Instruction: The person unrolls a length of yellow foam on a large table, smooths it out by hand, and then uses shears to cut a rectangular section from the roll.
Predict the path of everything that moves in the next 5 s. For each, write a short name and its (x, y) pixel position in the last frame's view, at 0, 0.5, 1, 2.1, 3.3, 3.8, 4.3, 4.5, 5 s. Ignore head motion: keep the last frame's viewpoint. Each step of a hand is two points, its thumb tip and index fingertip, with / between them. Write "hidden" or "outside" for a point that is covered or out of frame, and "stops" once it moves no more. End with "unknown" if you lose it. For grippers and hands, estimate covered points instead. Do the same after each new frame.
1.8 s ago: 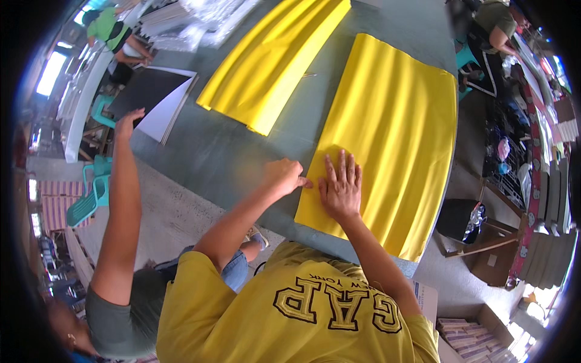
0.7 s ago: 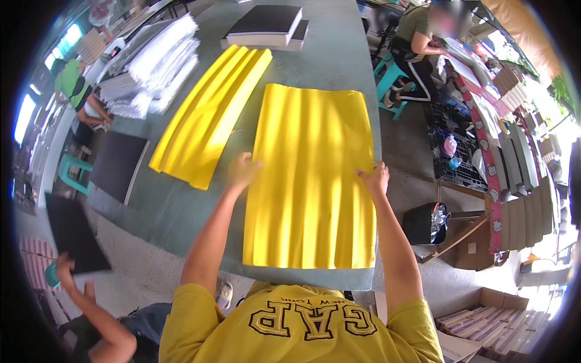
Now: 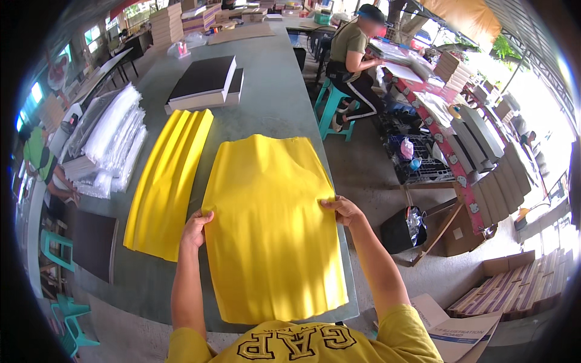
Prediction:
wide yellow foam sheet: (271, 222) (276, 116) (291, 239) (280, 231) (285, 228) (292, 229) (288, 231) (283, 232) (284, 228)
left hand: (211, 213)/(214, 209) (170, 164)/(174, 153) (223, 274)/(229, 258) (228, 248)/(229, 254) (241, 214)/(228, 206) (237, 194)/(234, 197) (236, 195)/(232, 200) (236, 195)/(231, 201) (232, 196)/(227, 198)
right hand: (319, 202)/(314, 200) (360, 151)/(360, 141) (343, 274)/(333, 260) (330, 250)/(329, 252) (345, 253)/(344, 250) (344, 212)/(341, 210) (344, 205)/(349, 194) (275, 209)/(273, 193) (238, 220)/(236, 201)

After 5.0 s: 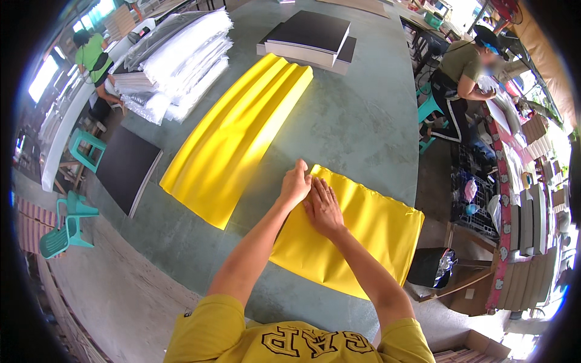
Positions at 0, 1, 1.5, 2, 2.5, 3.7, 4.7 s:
wide yellow foam sheet: (350, 231) (349, 230) (350, 230) (350, 230) (346, 228) (345, 233) (338, 242)
left hand: (309, 174)/(303, 173) (284, 238)/(274, 242) (282, 243)/(274, 248) (283, 244)/(272, 250) (278, 254)/(264, 260) (267, 247)/(260, 250) (273, 262)/(263, 259)
right hand: (307, 203)/(312, 182) (303, 192)/(316, 171) unknown

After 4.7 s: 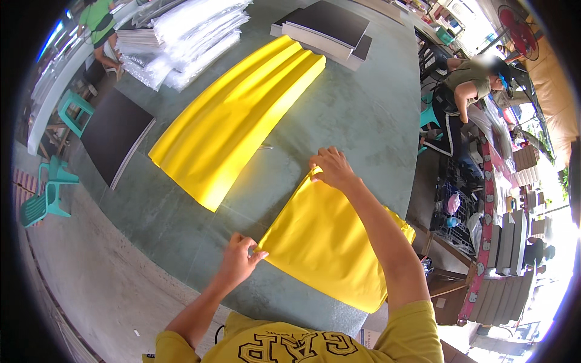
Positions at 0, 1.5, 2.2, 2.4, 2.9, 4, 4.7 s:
wide yellow foam sheet: (331, 238) (315, 239) (319, 246) (318, 247) (311, 245) stops
left hand: (263, 252)/(251, 248) (377, 249)/(386, 229) stops
right hand: (314, 179)/(313, 169) (357, 262)/(347, 259) (326, 308)/(322, 314) (324, 309)/(322, 316) (324, 313)/(322, 318) (380, 257)/(382, 250) (352, 242)/(377, 234)

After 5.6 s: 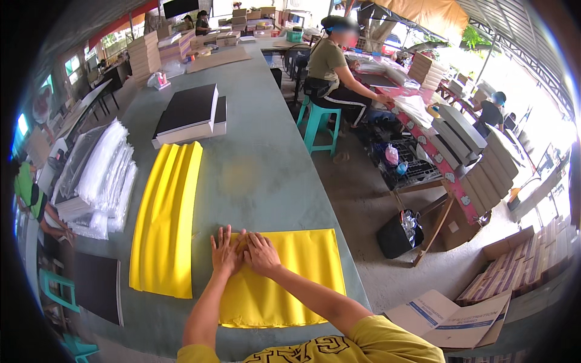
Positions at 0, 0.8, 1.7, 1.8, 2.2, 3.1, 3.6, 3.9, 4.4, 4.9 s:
wide yellow foam sheet: (280, 277) (279, 276) (282, 277) (277, 276) (277, 278) (317, 283) (315, 286) (300, 274) (301, 230) (290, 231)
left hand: (243, 250)/(239, 231) (239, 247)/(238, 233) (237, 246)/(235, 235) (232, 238)/(230, 233) (221, 150)/(221, 150) (246, 234)/(243, 234) (307, 249)/(302, 244) (271, 232)/(270, 230) (192, 224)/(193, 224) (193, 248)/(192, 247)
right hand: (247, 253)/(249, 237) (258, 249)/(260, 236) (311, 247)/(319, 231) (313, 244)/(318, 232) (292, 242)/(292, 230) (339, 242)/(338, 238) (339, 242)/(336, 239) (361, 233)/(361, 232) (366, 235)/(365, 244) (288, 268)/(290, 248)

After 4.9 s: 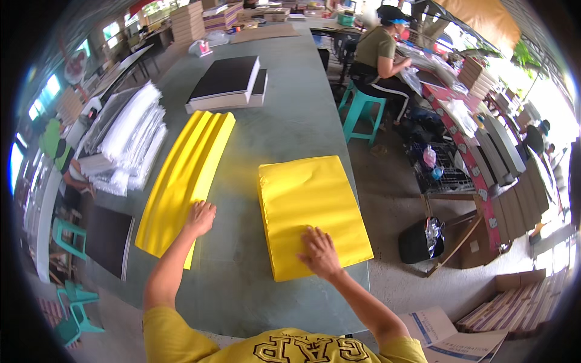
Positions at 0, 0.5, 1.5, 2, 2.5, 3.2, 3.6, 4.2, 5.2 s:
wide yellow foam sheet: (310, 216) (312, 219) (292, 236) (289, 247) (293, 228) (294, 233) (291, 233) (283, 226) (284, 210)
long narrow rippled yellow foam sheet: (184, 181) (170, 177) (165, 179) stops
dark-handled shears: hidden (190, 220) (211, 261) (178, 287) (205, 251) (259, 238) (275, 263) (276, 293) (318, 280)
left hand: (209, 216)/(209, 215) (193, 181)/(194, 181) (206, 278)/(201, 263) (189, 285)/(181, 283) (228, 259)/(214, 250) (275, 249)/(265, 237) (279, 284)/(274, 272) (280, 315)/(271, 306) (322, 298)/(320, 303)
right hand: (300, 254)/(307, 234) (280, 257)/(294, 235) (307, 278)/(308, 270) (251, 266)/(256, 262) (278, 227)/(284, 209) (334, 275)/(355, 256) (321, 275)/(343, 262) (314, 280)/(311, 282) (325, 253)/(325, 256)

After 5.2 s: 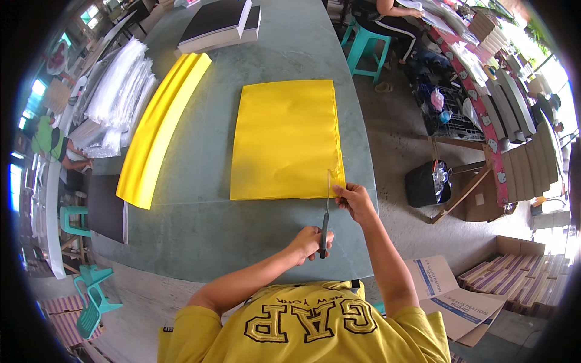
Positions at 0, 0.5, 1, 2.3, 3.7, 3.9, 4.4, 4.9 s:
left hand: (331, 238)/(328, 244) (336, 239)/(331, 247) (341, 243)/(336, 251) (342, 243)/(338, 252) (338, 247)/(334, 253) (341, 245)/(337, 252) (338, 243)/(334, 250) (336, 246)/(330, 254)
right hand: (333, 187)/(332, 190) (334, 192)/(331, 196) (336, 196)/(332, 198) (339, 196)/(334, 200) (340, 197)/(335, 201) (340, 197)/(336, 200) (339, 200)/(335, 203) (337, 186)/(338, 186)

